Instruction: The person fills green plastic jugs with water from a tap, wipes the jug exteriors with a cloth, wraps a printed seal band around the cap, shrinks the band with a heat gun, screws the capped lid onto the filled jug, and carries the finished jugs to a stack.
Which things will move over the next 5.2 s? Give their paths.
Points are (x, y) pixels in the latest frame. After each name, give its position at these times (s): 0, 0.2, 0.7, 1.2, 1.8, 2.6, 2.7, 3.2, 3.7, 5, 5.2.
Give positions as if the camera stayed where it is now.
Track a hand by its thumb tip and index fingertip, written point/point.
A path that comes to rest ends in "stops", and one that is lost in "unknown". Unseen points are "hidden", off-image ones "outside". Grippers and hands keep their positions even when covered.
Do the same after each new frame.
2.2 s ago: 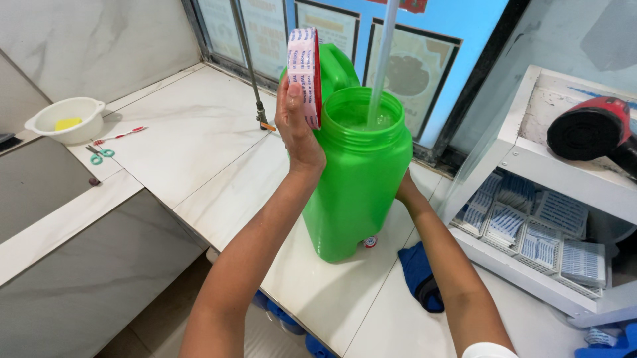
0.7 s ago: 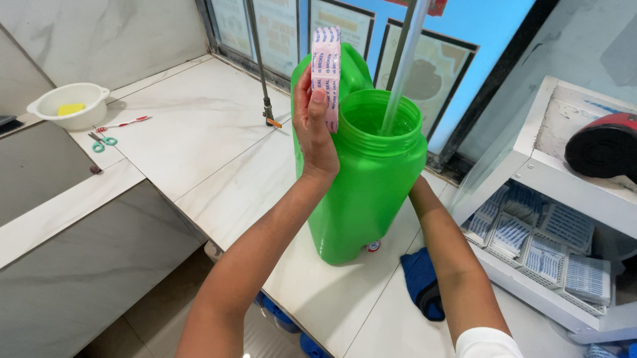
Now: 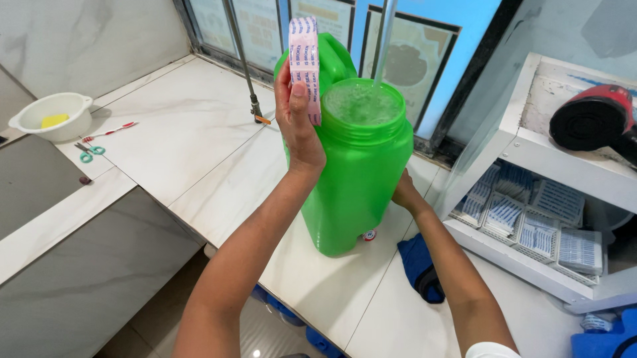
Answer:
red lid with printed seal band: (305, 70) (305, 70) (306, 69) (303, 70) (308, 69) (362, 105) (365, 106) (370, 104) (379, 105) (388, 119) (406, 131)
left hand: (298, 86)/(294, 54) (298, 87)/(294, 54) (300, 88)/(295, 55) (298, 87)/(292, 55) (303, 86)/(295, 52) (364, 115)/(363, 92) (363, 105)/(367, 89) (328, 69)/(300, 59) (369, 104)/(346, 81) (329, 89)/(354, 52) (352, 84)/(359, 72)
right hand: (370, 181)/(370, 167) (365, 177)/(368, 161) (356, 159)/(351, 143) (361, 177)/(365, 157) (370, 187)/(379, 165) (397, 97)/(373, 85) (396, 96)/(374, 85) (455, 77)/(423, 75) (409, 61)/(389, 73) (452, 167)/(449, 152) (413, 229)/(402, 223)

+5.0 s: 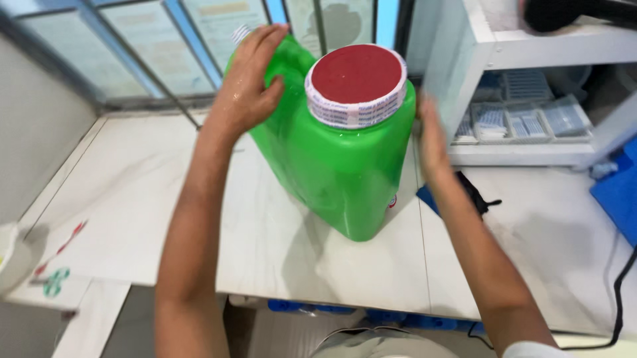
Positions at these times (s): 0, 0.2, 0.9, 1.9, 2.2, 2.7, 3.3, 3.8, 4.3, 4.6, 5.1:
green plastic jug: (328, 139) (331, 143) (330, 195) outside outside outside outside outside outside outside hidden
red lid with printed seal band: (356, 82) (365, 88) (330, 154) outside outside outside outside outside outside outside hidden
left hand: (282, 80)/(291, 29) (293, 65)/(295, 50) (299, 125)/(298, 105) outside outside outside outside outside outside outside outside
right hand: (428, 99)/(414, 87) (411, 174)/(396, 173) (426, 244)/(414, 238) outside outside outside outside outside outside outside/(607, 354) outside

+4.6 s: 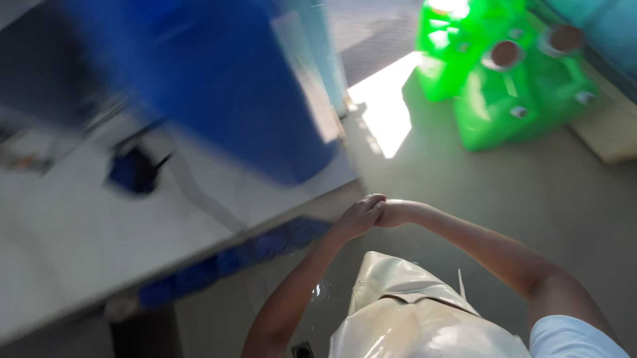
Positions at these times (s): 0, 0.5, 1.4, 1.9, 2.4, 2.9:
left hand: (381, 202)/(384, 198) outside outside unknown
right hand: (372, 221)/(371, 217) outside outside outside outside outside

